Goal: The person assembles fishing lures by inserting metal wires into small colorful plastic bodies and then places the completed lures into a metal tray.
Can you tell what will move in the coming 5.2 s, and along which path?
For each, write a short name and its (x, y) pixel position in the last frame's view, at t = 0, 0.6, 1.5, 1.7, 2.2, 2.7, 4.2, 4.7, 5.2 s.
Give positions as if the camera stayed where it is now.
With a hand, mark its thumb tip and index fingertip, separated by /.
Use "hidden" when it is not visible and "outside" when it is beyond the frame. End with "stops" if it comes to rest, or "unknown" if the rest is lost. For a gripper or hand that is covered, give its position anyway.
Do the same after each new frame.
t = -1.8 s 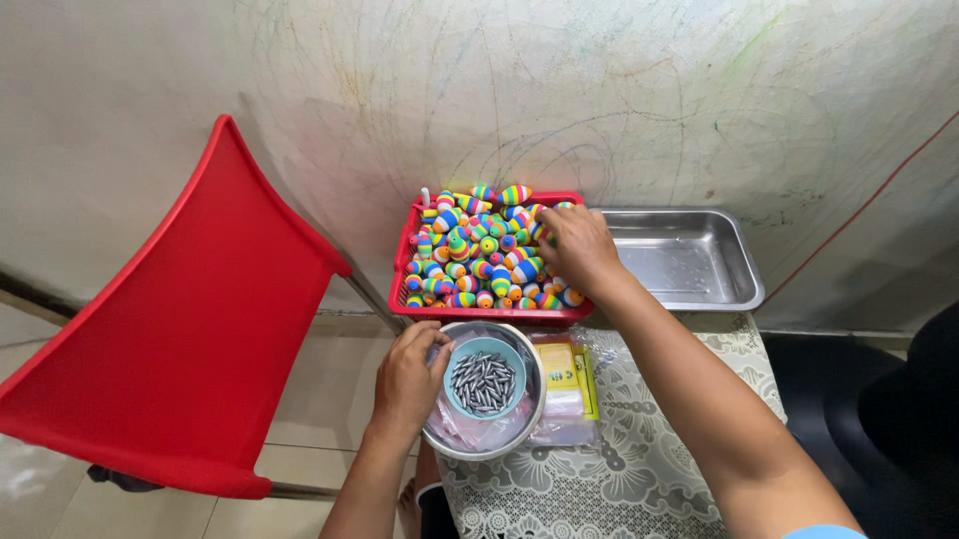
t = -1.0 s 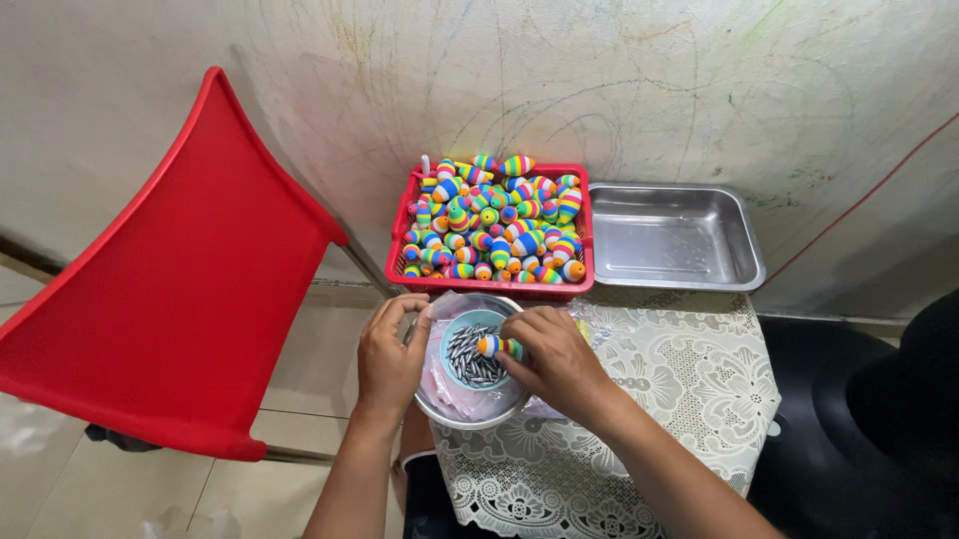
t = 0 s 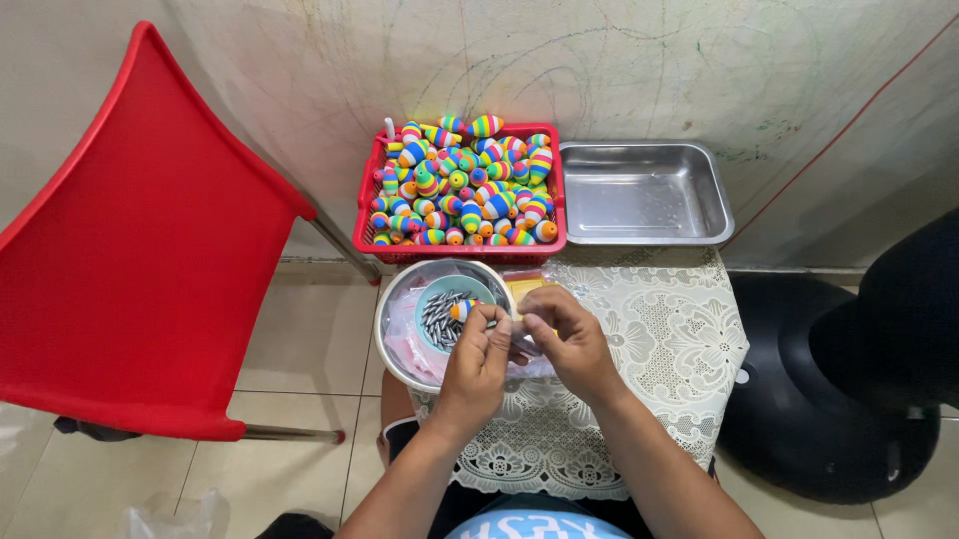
small clear zip bag: (517, 332) (501, 324) (501, 329) (498, 329) (449, 353) (419, 346) (493, 357) (466, 357) (435, 355)
left hand: (504, 322)/(513, 324) (477, 308)/(475, 304) (483, 322)/(483, 314) (478, 321)/(481, 325) (453, 336)/(446, 323) (441, 340)/(417, 313) (515, 369)/(493, 334) (494, 365)/(464, 326) (467, 357)/(435, 318)
right hand: (529, 314)/(520, 307) (528, 310)/(526, 307) (532, 318)/(526, 310) (525, 324)/(520, 315) (545, 308)/(540, 313) (537, 311)/(550, 330) (506, 371)/(519, 332) (529, 361)/(541, 325) (485, 328)/(480, 307)

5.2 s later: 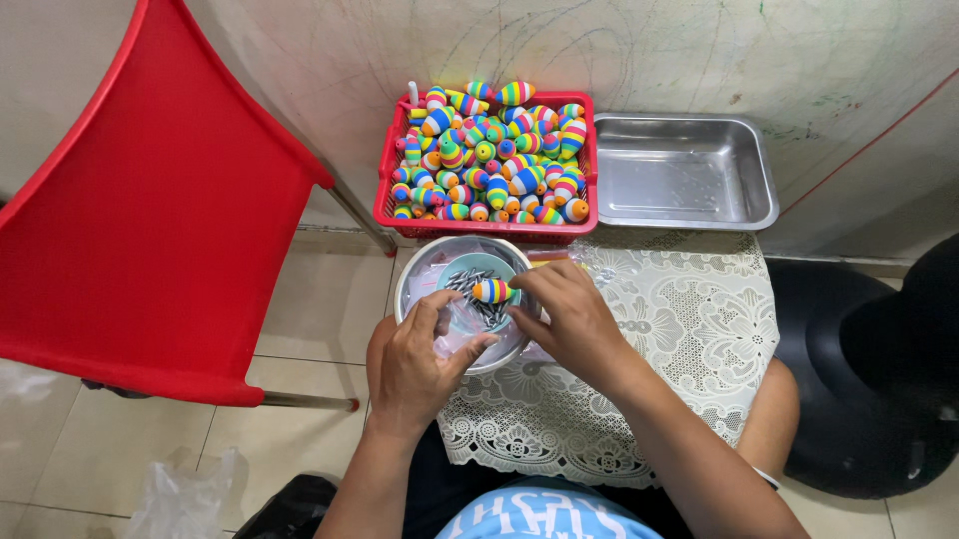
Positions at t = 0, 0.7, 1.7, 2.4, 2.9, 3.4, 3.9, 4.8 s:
rainbow-striped lure body with green tip: (493, 292) (506, 275) (554, 309) (547, 314) (548, 327) (553, 329) (524, 340) (531, 341)
small clear zip bag: (460, 332) (462, 325) (524, 326) (528, 330) (545, 325) (558, 326) (536, 339) (540, 336)
left hand: (493, 337)/(460, 295) (496, 333)/(468, 287) (558, 338)/(539, 281) (560, 342)/(539, 283) (568, 338)/(556, 290) (552, 367)/(511, 287) (553, 349)/(539, 327) (553, 331)/(549, 306)
right hand: (510, 307)/(506, 285) (510, 290)/(491, 257) (568, 325)/(580, 295) (541, 341)/(569, 302) (533, 344)/(555, 326) (584, 330)/(581, 331) (563, 360)/(561, 355) (562, 359)/(557, 350)

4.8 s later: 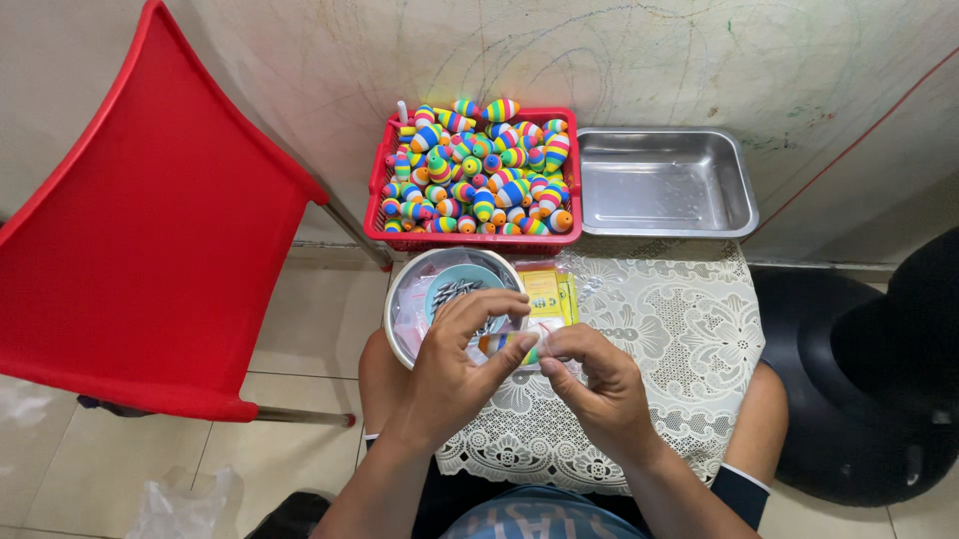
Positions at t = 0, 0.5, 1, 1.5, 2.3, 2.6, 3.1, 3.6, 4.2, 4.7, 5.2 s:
rainbow-striped lure body with green tip: (511, 347) (524, 357) (528, 371) (533, 368) (538, 354) (537, 353) (531, 344) (533, 345) (546, 356) (548, 361) (657, 201)
small clear zip bag: (523, 343) (538, 347) (539, 361) (545, 360) (546, 348) (544, 348) (540, 339) (543, 342) (553, 349) (553, 358) (667, 194)
left hand: (533, 338)/(530, 313) (537, 337)/(538, 333) (541, 353)/(541, 347) (550, 352)/(549, 347) (549, 339)/(546, 338) (544, 339)/(544, 335) (526, 329)/(527, 323) (524, 328)/(525, 324) (530, 332)/(531, 329) (539, 348)/(538, 338) (465, 362)/(453, 329)
right hand: (546, 366)/(540, 357) (549, 353)/(556, 331) (546, 359)/(549, 359) (554, 352)/(559, 356) (556, 343)/(556, 345) (556, 346)/(556, 343) (555, 351)/(557, 351) (560, 356)/(562, 354) (578, 357)/(575, 358) (566, 360)/(552, 346) (688, 191)/(679, 190)

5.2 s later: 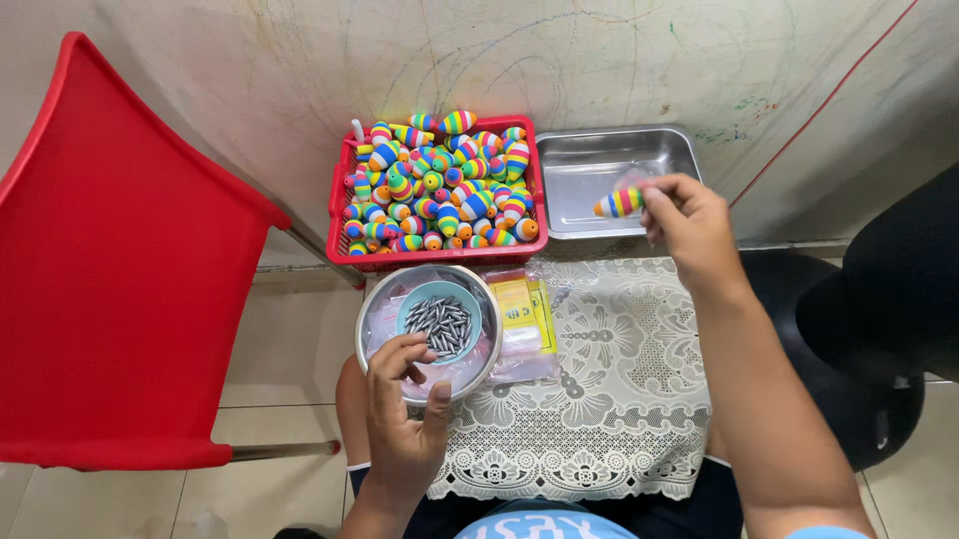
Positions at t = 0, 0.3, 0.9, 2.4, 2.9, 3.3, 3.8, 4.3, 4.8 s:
rainbow-striped lure body with green tip: (619, 202) (577, 168) (558, 161) stops
small clear zip bag: (628, 195) (582, 157) (561, 155) (550, 154) stops
left hand: (439, 386)/(425, 353) (447, 385)/(435, 354) (453, 366)/(444, 341) (471, 368)/(461, 342) (470, 367)/(460, 342) (468, 369)/(458, 344) (467, 374)/(459, 347) (465, 387)/(453, 359) (464, 384)/(451, 356)
right hand: (647, 191)/(639, 190) (591, 152)/(591, 158) (564, 144)/(564, 150) (552, 171)/(563, 174) (558, 174)/(569, 176) (553, 174)/(563, 173) (562, 174)/(568, 175) (561, 177)/(561, 155) (560, 176)/(560, 154)

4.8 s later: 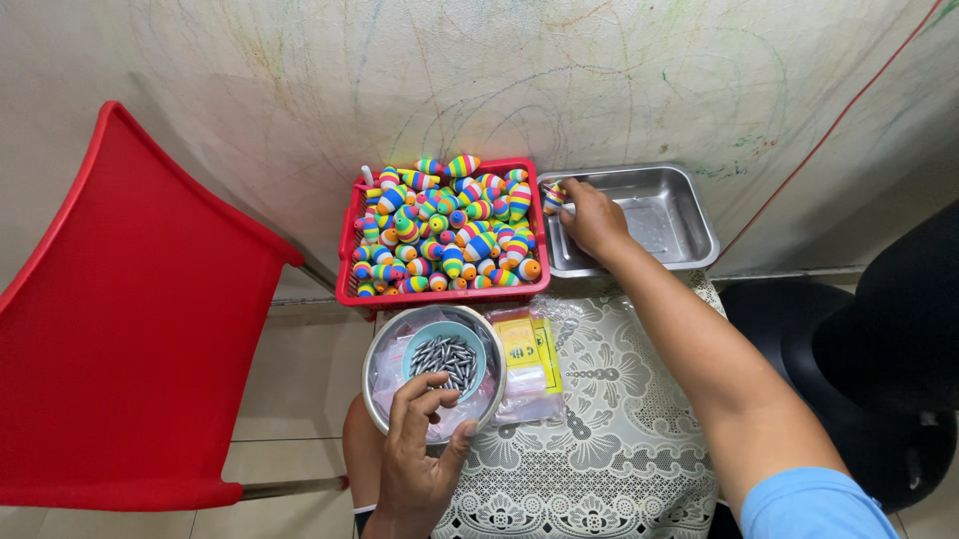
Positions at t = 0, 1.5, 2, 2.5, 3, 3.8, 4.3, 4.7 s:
striped lure body with wide blue band: (479, 247) (479, 247) (479, 247) (478, 251) (476, 256) (473, 363) stops
left hand: (467, 426)/(455, 397) (398, 362)/(398, 357) (455, 311)/(449, 305) (488, 253)/(489, 219) (482, 275)/(473, 240) (435, 349)/(414, 323) (424, 331)/(395, 308) (441, 330)/(414, 306)
right hand: (563, 212)/(562, 191) (578, 362)/(579, 355) (581, 362)/(580, 354) (585, 361)/(582, 358) (585, 361)/(584, 359) (588, 359)/(585, 359) (586, 361)/(585, 361) (582, 358)/(580, 353)

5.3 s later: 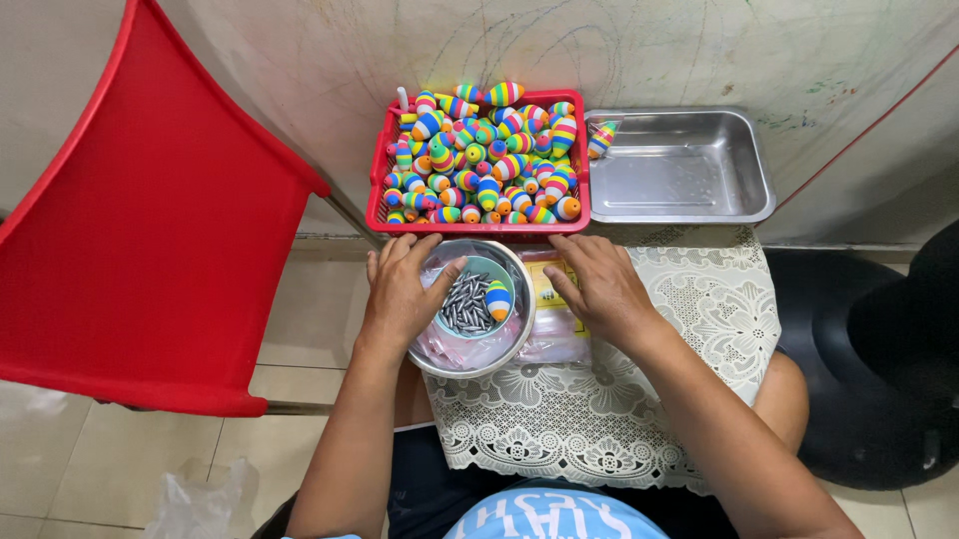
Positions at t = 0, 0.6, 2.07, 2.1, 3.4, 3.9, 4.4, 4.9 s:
small clear zip bag: hidden hidden (484, 318) (493, 321) (554, 342) (559, 343) (567, 341) (573, 345)
left hand: (464, 261)/(441, 237) (399, 284)/(400, 272) (479, 321)/(473, 330) (489, 324)/(483, 332) (535, 338)/(541, 337) (525, 332)/(535, 325) (544, 336)/(551, 330) (547, 342)/(557, 348)
right hand: (549, 273)/(552, 240) (547, 291)/(546, 256) (608, 304)/(577, 289) (612, 303)/(575, 288) (578, 332)/(576, 320) (599, 321)/(594, 317) (593, 323)/(593, 320) (615, 332)/(601, 346)

